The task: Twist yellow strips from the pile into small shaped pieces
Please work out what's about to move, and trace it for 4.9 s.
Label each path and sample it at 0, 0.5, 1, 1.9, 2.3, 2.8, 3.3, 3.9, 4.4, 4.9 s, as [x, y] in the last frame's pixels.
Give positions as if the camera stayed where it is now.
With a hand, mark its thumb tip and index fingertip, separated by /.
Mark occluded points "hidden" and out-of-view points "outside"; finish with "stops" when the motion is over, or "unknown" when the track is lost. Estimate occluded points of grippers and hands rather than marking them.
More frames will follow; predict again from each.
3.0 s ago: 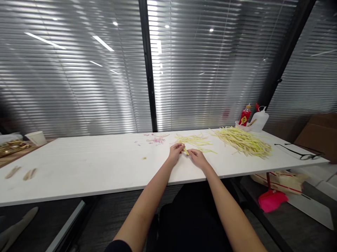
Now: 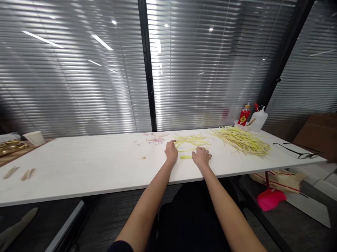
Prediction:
yellow strip: [189, 150] [193, 148] [193, 148] [197, 149] [197, 149] [193, 149] [192, 149] [187, 148] stops
left hand: [172, 145]/[176, 141] [176, 147]/[180, 144] [179, 148]/[182, 146] [181, 150]/[183, 150] [180, 147]/[182, 147] [181, 146]/[181, 146] [181, 145]/[182, 146] [185, 145]/[185, 146] stops
right hand: [195, 152]/[197, 149] [203, 146]/[202, 142] [205, 144]/[203, 143] [215, 145]/[212, 144] [216, 145]/[213, 147] [209, 143]/[208, 145] [203, 144]/[203, 145] [191, 149]/[188, 149] [191, 149]/[187, 146] [192, 149]/[188, 145]

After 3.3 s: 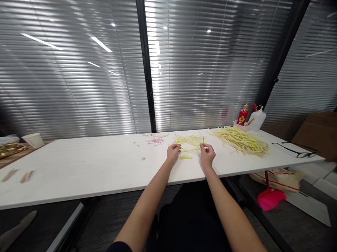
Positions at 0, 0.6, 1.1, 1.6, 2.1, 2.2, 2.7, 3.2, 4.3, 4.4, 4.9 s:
yellow strip: [191, 150] [186, 148] [185, 148] [186, 149] [186, 148] [187, 148] [187, 148] [187, 148] [183, 149] stops
left hand: [181, 145]/[181, 147] [184, 145]/[184, 147] [182, 145]/[183, 145] [183, 145]/[183, 144] [183, 144]/[183, 143] [184, 144]/[183, 143] [182, 144]/[182, 143] [183, 145]/[183, 144] [176, 142]/[175, 143] stops
right hand: [202, 144]/[202, 145] [190, 150]/[188, 149] [190, 150]/[187, 146] [191, 149]/[188, 146] [192, 149]/[188, 146] [192, 149]/[189, 146] [193, 148]/[189, 144] [191, 149]/[187, 147] [189, 151]/[189, 144] [189, 151]/[189, 144] [191, 149]/[189, 148]

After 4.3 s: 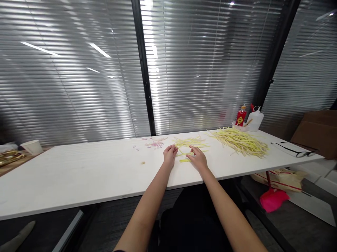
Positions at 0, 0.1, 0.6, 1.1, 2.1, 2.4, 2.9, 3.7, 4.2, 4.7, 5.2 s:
left hand: [175, 145]/[174, 146] [174, 144]/[173, 146] [175, 144]/[174, 146] [173, 144]/[172, 146] [174, 144]/[172, 145] [171, 144]/[170, 145] [171, 144]/[170, 145] [183, 149]/[182, 149] [182, 149]/[181, 150] [182, 149]/[181, 150] [184, 150]/[182, 152]
right hand: [188, 154]/[189, 146] [188, 154]/[188, 147] [190, 152]/[188, 151] [189, 154]/[188, 150] [189, 154]/[188, 153] [189, 153]/[188, 152] [189, 153]/[187, 154] [191, 149]/[191, 150] [192, 149]/[192, 148] stops

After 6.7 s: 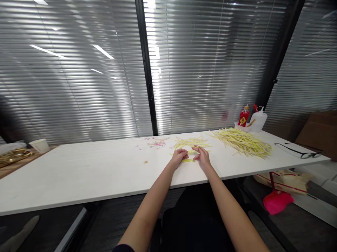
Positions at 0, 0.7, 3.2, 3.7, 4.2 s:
right hand: [198, 147]/[195, 146] [191, 151]/[191, 150] unknown

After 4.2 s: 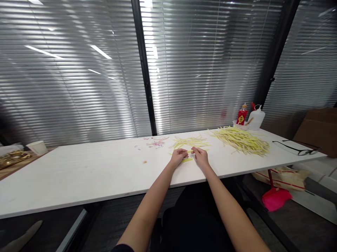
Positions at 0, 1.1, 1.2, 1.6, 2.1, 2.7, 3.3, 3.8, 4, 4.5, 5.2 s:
folded yellow strip: [187, 160] [187, 160] [187, 160] [187, 160] [187, 160] [187, 160] [187, 160] [188, 158] [187, 158] [184, 155] [178, 150]
yellow strip: [190, 151] [190, 151] [190, 151] [190, 151] [189, 152] [189, 153] [190, 151] [189, 153] [189, 154] [185, 152] [178, 150]
left hand: [188, 153]/[187, 152] [188, 152]/[187, 152] [188, 152]/[187, 152] [188, 151]/[187, 153] [188, 150]/[188, 155] [189, 151]/[189, 156] [187, 149]/[188, 154] [187, 157]/[188, 158] [186, 150]/[185, 152] [192, 155]/[190, 157] [181, 154]/[180, 151]

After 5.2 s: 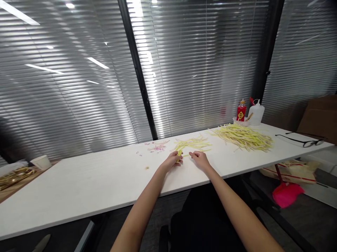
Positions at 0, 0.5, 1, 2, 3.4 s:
folded yellow strip: [180, 153] [124, 165] [34, 184] stops
yellow strip: [180, 153] [126, 164] [35, 183] stops
long yellow strip: [186, 155] [183, 156] [183, 156] [189, 152] [188, 145]
right hand: [190, 153]/[193, 159] [190, 154]/[194, 160] [190, 154]/[194, 160] [193, 152]/[190, 150] [201, 147]/[200, 146]

